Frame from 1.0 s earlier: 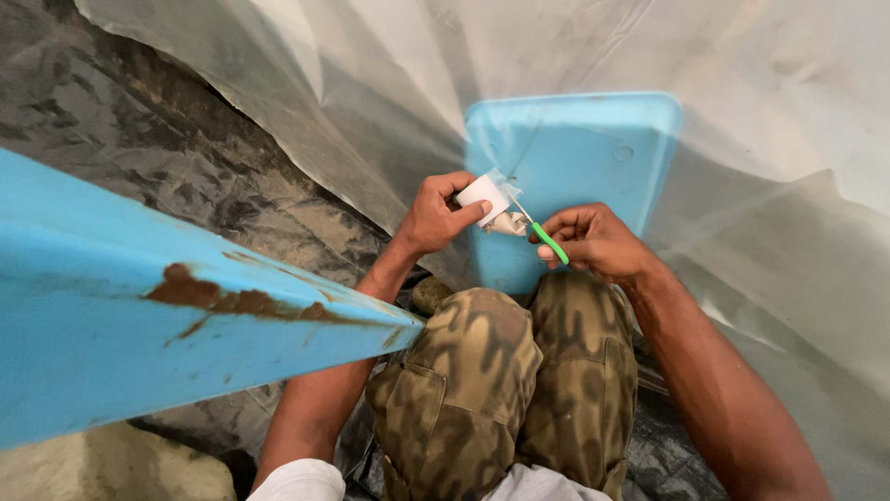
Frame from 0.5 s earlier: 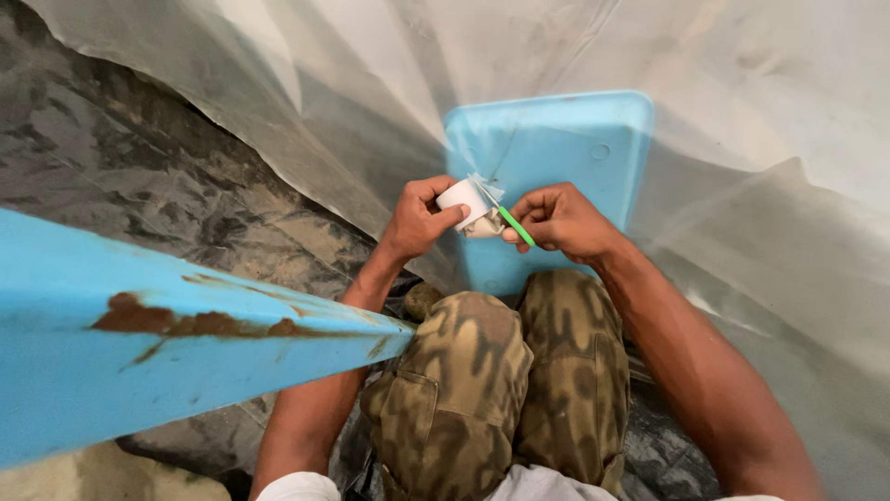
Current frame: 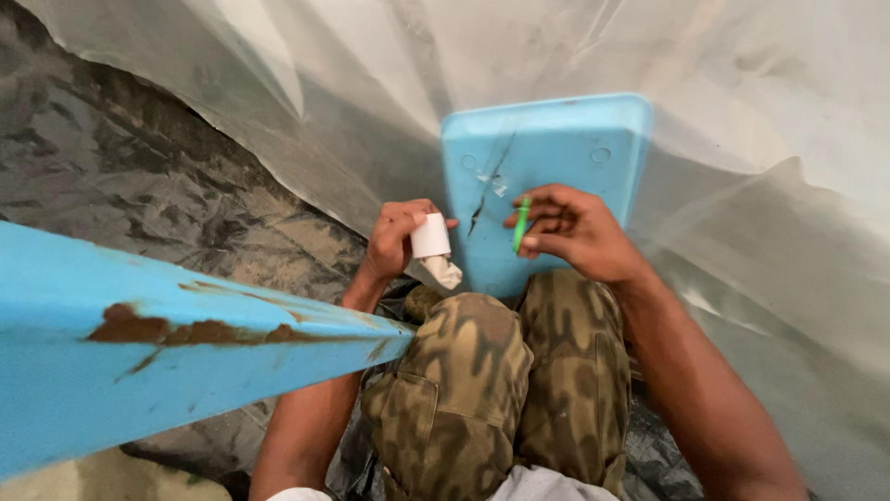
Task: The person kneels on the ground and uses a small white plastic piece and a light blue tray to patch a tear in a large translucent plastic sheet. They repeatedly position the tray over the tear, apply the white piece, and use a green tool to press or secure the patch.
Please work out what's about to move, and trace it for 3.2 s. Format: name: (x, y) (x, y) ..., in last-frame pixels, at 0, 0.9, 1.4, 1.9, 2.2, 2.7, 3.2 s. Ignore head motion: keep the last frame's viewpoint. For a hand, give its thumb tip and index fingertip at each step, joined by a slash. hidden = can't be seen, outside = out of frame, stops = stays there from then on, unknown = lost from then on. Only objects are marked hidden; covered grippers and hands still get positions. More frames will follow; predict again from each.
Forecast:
white tape roll: (430, 237) (451, 236) (456, 231) (461, 223) (461, 228) stops
green-handled scissors: (520, 224) (509, 239) (499, 231) (534, 240) (559, 159) (606, 6) (698, 247)
left hand: (420, 216)/(436, 238) (467, 187)/(445, 229) (465, 176)/(454, 221) (477, 174)/(441, 222) (480, 180)/(440, 225) (479, 183)/(445, 230) (469, 189)/(444, 231)
right hand: (526, 239)/(518, 205) (508, 231)/(491, 171) (515, 221)/(489, 158) (541, 236)/(515, 189) (641, 22)/outside (654, 30)/(630, 7) (700, 182)/(669, 195)

